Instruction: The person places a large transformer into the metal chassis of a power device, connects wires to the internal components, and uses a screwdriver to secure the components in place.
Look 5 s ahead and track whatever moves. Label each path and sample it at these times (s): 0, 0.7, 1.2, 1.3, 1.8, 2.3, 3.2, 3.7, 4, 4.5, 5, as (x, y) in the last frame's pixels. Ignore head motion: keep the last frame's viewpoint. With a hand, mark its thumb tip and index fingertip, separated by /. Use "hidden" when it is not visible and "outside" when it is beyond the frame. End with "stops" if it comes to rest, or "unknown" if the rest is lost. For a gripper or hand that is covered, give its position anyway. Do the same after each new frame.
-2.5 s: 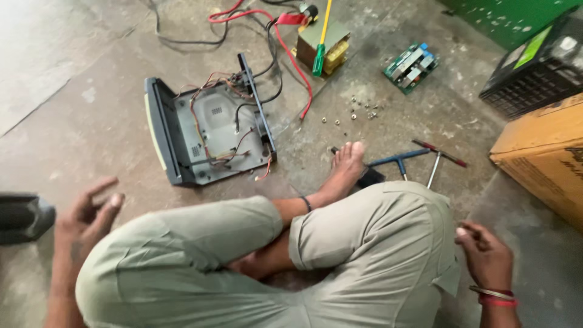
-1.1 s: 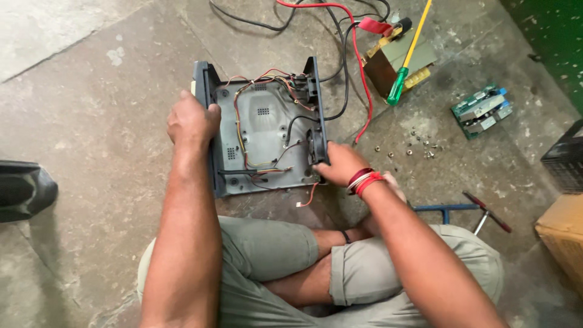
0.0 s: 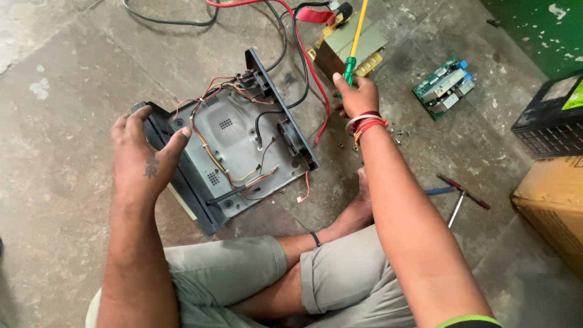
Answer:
grey open inverter chassis: (232, 144) (226, 146) (222, 150) (213, 148) (210, 157) (213, 167) stops
large metal transformer: (348, 47) (348, 47) (330, 57) (326, 55) (325, 58) (328, 64) (303, 84) (283, 146) outside outside outside
green and yellow screwdriver: (355, 47) (383, 78) (330, 102) stops
left hand: (187, 134)/(145, 108) (186, 125)/(152, 101) (188, 120)/(163, 98) (190, 119)/(164, 95) (153, 112)/(132, 97) (236, 174)/(236, 159) (243, 170)/(234, 149) (258, 161)/(281, 173) (276, 178)/(354, 217) (251, 209)/(314, 208) (171, 213)/(200, 134)
right hand: (336, 77)/(339, 86) (387, 94)/(410, 86) (333, 72)/(383, 11) (332, 73)/(379, 6) (335, 74)/(374, 8) (333, 77)/(381, 17) (330, 93)/(356, 53) (377, 170)/(411, 55) (389, 325)/(365, 203) outside/(234, 279) (270, 147)/(282, 138)

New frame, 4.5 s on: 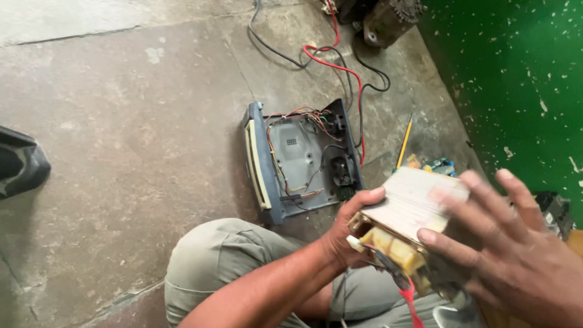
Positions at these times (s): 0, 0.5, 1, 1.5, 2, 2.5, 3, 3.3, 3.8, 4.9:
large metal transformer: (410, 219) (382, 174) (366, 183) (379, 184) (415, 180) (369, 184) (325, 153) (324, 151) (304, 153) (302, 146)
left hand: (378, 189)/(418, 200) (342, 171)/(353, 130) (366, 171)/(366, 126) (287, 120)/(291, 108) (274, 114)/(275, 111) (271, 119)/(279, 105) (280, 120)/(284, 112) (284, 116)/(288, 111) (284, 118)/(295, 107) (279, 120)/(289, 107)
right hand: (466, 272)/(462, 195) (405, 153)/(383, 155) (390, 172)/(367, 156) (433, 176)/(403, 155) (454, 184)/(426, 156) (405, 170)/(381, 154) (318, 145)/(329, 113) (312, 147)/(331, 115) (288, 161)/(316, 115) (283, 147)/(314, 108)

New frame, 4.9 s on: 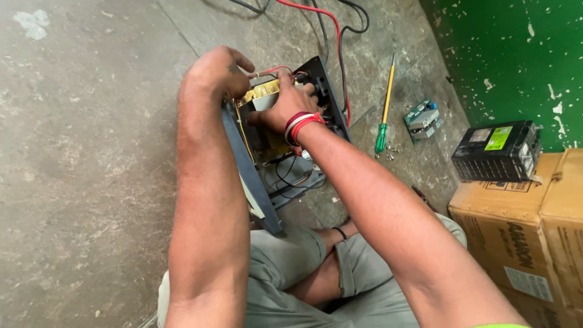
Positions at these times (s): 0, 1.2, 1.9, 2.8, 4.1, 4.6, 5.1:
grey open inverter chassis: (281, 155) (281, 155) (281, 155) (287, 142) (288, 141) (313, 154) (320, 156)
large metal transformer: (269, 117) (271, 120) (278, 120) (318, 126) stops
left hand: (239, 89)/(249, 69) (248, 87)/(253, 71) (238, 80)/(232, 79) (231, 83)/(215, 73) (196, 128)/(192, 120) (240, 171)/(227, 180) (243, 118)/(229, 106)
right hand: (249, 125)/(282, 70) (249, 129)/(283, 75) (285, 121)/(290, 87) (335, 173)/(341, 157) (350, 140)/(339, 124) (357, 122)/(347, 108) (341, 135)/(339, 112)

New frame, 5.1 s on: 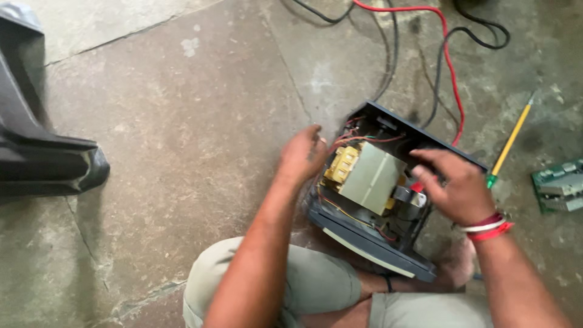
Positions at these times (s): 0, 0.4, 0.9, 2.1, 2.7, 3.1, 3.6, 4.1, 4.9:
grey open inverter chassis: (387, 191) (378, 187) (376, 184) (377, 186) (386, 188) (389, 186) (392, 188) (395, 193) (390, 189)
large metal transformer: (370, 178) (358, 174) (357, 169) (361, 175) (380, 179) (382, 178) (386, 183) (389, 187) (381, 182)
left hand: (323, 142)/(317, 130) (332, 153)/(332, 147) (332, 151)/(330, 150) (348, 156)/(325, 162) (354, 162)/(331, 152) (354, 160)/(333, 148) (359, 164)/(335, 144) (356, 158)/(332, 132) (346, 151)/(326, 129)
right hand: (415, 175)/(419, 150) (370, 203)/(389, 145) (365, 211)/(392, 137) (371, 218)/(390, 142) (414, 191)/(427, 138) (484, 210)/(490, 205) (474, 203)/(479, 202) (567, 203)/(562, 204) (410, 242)/(406, 230)

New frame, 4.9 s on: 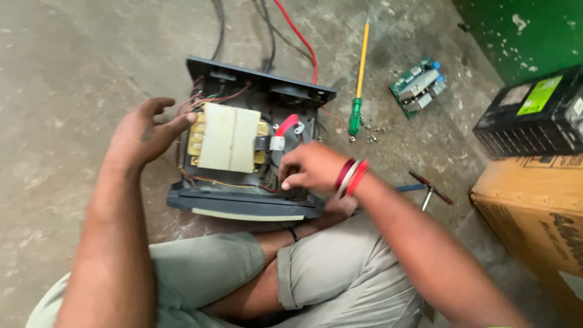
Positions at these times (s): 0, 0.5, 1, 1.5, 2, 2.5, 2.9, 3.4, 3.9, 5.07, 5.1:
grey open inverter chassis: (251, 143) (235, 142) (255, 143) (248, 140) (243, 137) (236, 139) (234, 138) (235, 140) (238, 140) stops
large metal transformer: (230, 138) (221, 139) (231, 137) (227, 136) (221, 133) stops
left hand: (191, 119)/(167, 102) (218, 124)/(203, 113) (219, 180)/(203, 152) (216, 158)/(202, 141) stops
right hand: (284, 187)/(280, 177) (278, 175)/(280, 160) (264, 161)/(268, 164) (271, 157)/(276, 150) (271, 149)/(277, 145) (274, 145)/(276, 144) (269, 147)/(261, 146) (264, 147)/(258, 145) (262, 146)/(259, 148) (261, 149)/(255, 152) (262, 150)/(255, 152)

